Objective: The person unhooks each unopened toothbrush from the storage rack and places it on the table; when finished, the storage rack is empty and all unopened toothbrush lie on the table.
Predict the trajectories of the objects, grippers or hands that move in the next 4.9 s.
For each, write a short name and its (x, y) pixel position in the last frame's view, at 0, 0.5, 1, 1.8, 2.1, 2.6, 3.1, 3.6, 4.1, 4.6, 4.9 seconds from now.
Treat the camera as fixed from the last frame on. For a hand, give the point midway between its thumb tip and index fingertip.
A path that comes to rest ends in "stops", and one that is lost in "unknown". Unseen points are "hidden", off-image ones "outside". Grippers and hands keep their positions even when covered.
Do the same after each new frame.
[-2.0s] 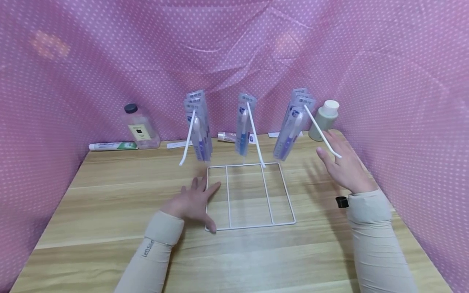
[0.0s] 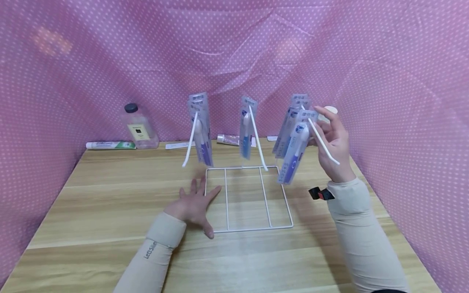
packaged purple toothbrush: (297, 148) (297, 155) (301, 166) (322, 193) (326, 196) (328, 196) (314, 188) (317, 188) (343, 182) (328, 186) (320, 193)
right hand: (308, 117) (316, 130) (321, 138) (337, 164) (342, 165) (344, 162) (329, 160) (331, 164) (361, 155) (326, 150) (312, 160)

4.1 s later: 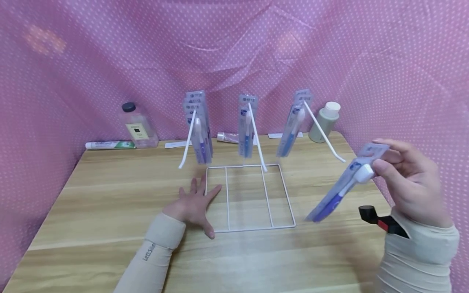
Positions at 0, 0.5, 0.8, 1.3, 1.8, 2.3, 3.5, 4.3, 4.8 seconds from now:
packaged purple toothbrush: (347, 183) (330, 185) (322, 192) (317, 194) stops
packaged blue toothbrush: (294, 127) (294, 127) (294, 127) (294, 127) (294, 127) (294, 127) (291, 127) (300, 148) (308, 159)
right hand: (365, 153) (329, 148) (315, 158) (309, 163) (311, 165) (312, 149) (306, 98) (308, 109) (318, 124)

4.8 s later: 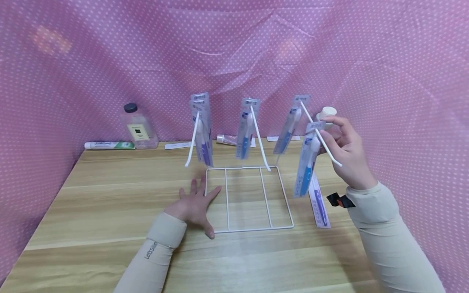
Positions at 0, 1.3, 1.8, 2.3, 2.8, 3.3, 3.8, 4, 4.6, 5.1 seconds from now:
packaged blue toothbrush: (309, 160) (330, 193) (343, 198) (354, 195) (343, 193) (331, 193) (330, 194) (329, 195) stops
right hand: (317, 127) (339, 158) (355, 157) (354, 153) (337, 155) (322, 162) (320, 164) (320, 166) (319, 166) (323, 143)

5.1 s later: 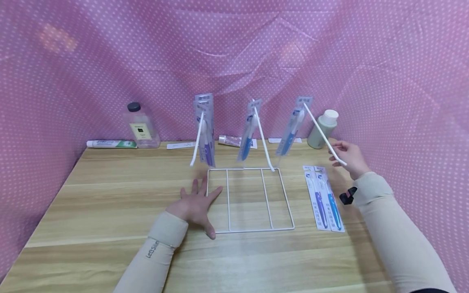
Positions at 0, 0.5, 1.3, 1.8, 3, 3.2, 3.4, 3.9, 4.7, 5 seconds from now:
packaged blue toothbrush: (294, 127) (294, 127) (293, 127) (291, 128) (304, 156) (308, 161) (311, 166) (318, 182) (333, 202) (348, 207)
right hand: (324, 146) (317, 114) (309, 97) (305, 102) (313, 122) (316, 127) (320, 132) (328, 150) (346, 166) (363, 170)

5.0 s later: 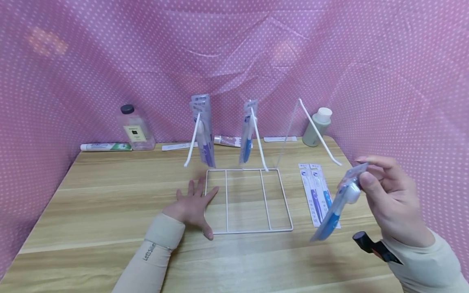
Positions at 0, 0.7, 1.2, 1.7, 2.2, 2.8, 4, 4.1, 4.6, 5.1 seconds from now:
packaged blue toothbrush: (339, 203) (367, 189) (361, 184) (365, 178) (347, 191) (334, 192) (318, 178) stops
right hand: (354, 166) (386, 153) (383, 148) (373, 140) (341, 156) (326, 166) (303, 147) (290, 148) (262, 112) (251, 98)

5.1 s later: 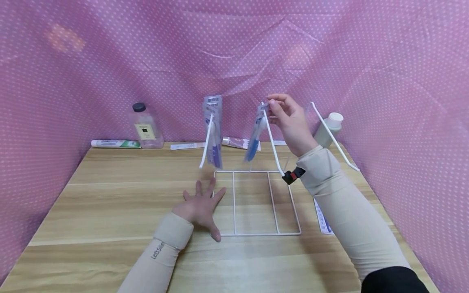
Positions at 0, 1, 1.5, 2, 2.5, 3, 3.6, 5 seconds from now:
packaged blue toothbrush: (256, 133) (256, 136) (260, 151) (264, 170) (270, 191) (276, 206) (305, 229) (378, 200)
right hand: (265, 101) (265, 108) (267, 122) (270, 141) (276, 160) (282, 174) (307, 199) (374, 158)

